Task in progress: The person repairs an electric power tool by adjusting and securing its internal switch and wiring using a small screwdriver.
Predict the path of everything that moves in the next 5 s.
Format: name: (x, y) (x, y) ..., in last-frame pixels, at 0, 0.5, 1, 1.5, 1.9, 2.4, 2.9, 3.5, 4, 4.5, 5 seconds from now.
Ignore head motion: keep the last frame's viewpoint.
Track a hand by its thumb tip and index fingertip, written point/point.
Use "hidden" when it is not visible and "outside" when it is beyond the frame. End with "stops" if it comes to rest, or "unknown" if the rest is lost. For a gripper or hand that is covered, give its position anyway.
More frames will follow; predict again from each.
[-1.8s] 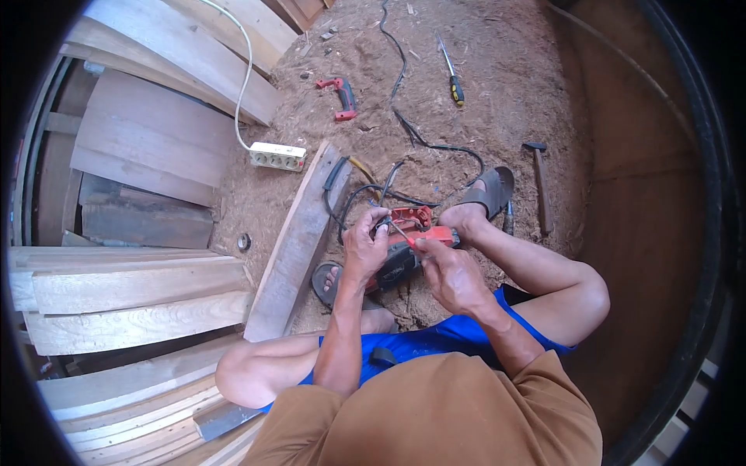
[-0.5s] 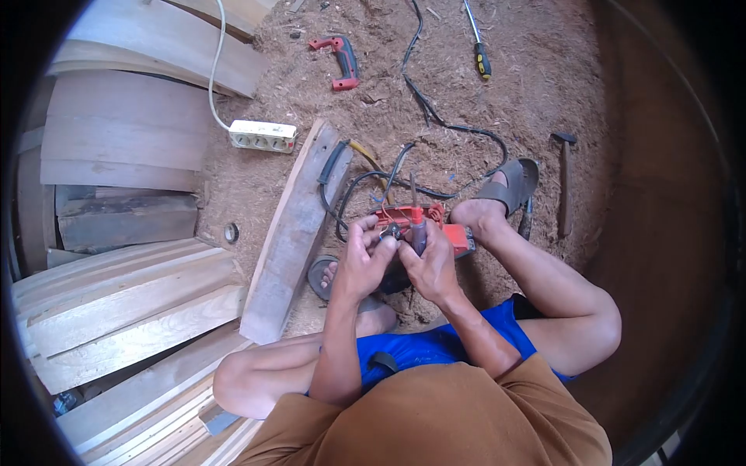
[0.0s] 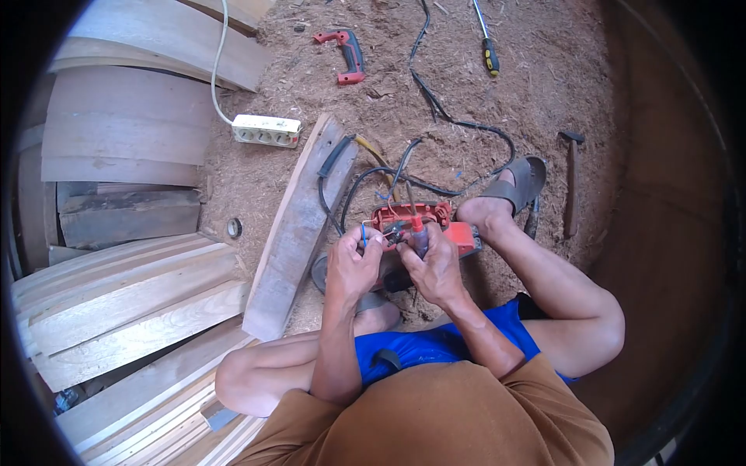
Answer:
small red-collared screwdriver: (417, 225) (421, 220) (422, 226) (423, 224) (422, 224) (421, 226) (424, 219) (429, 218) (409, 237) (452, 257) (448, 284)
small black switch with wires: (393, 234) (392, 238) (395, 236) (396, 235) (395, 235) (397, 236) (396, 237) (399, 236) (400, 250) (404, 248) (407, 246)
left hand: (377, 239)/(379, 244) (375, 231)/(380, 238) (386, 248)/(385, 247) (386, 248)/(386, 245) (384, 237)/(383, 233) (391, 239)/(395, 231) (390, 231)/(395, 230) (391, 231)/(392, 220) (400, 242)/(405, 244) (395, 241)/(397, 239) (399, 247)/(393, 243)
right hand: (405, 247)/(417, 245) (401, 248)/(411, 243) (407, 247)/(416, 242) (406, 248)/(415, 243) (406, 249)/(413, 240) (405, 251)/(415, 245) (407, 247)/(412, 240) (414, 247)/(418, 234) (412, 264)/(423, 254) (462, 293)/(468, 269) (476, 316)/(475, 291)

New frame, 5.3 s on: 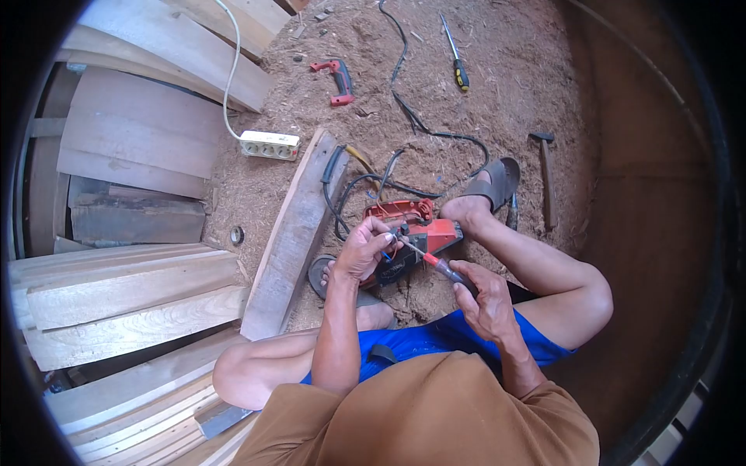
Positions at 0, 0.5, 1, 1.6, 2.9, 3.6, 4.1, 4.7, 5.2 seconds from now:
small red-collared screwdriver: (430, 259) (425, 259) (424, 257) (425, 254) (421, 251) (419, 232) (408, 233) (406, 234) (406, 242)
small black switch with wires: (396, 233) (397, 231) (396, 231) (396, 229) (398, 228) (377, 208) stops
left hand: (390, 234)/(385, 232) (389, 235)/(384, 231) (389, 235)/(385, 231) (391, 232)/(387, 229) (392, 229)/(390, 227) (375, 214)/(370, 204) (380, 206)/(377, 197) stops
right hand: (462, 290)/(456, 266) (454, 289)/(450, 264) (454, 287)/(449, 262) (454, 279)/(449, 260) (443, 280)/(435, 258) (442, 265)/(432, 242) (432, 258)/(420, 236) (428, 261)/(416, 239) (427, 270)/(416, 248)

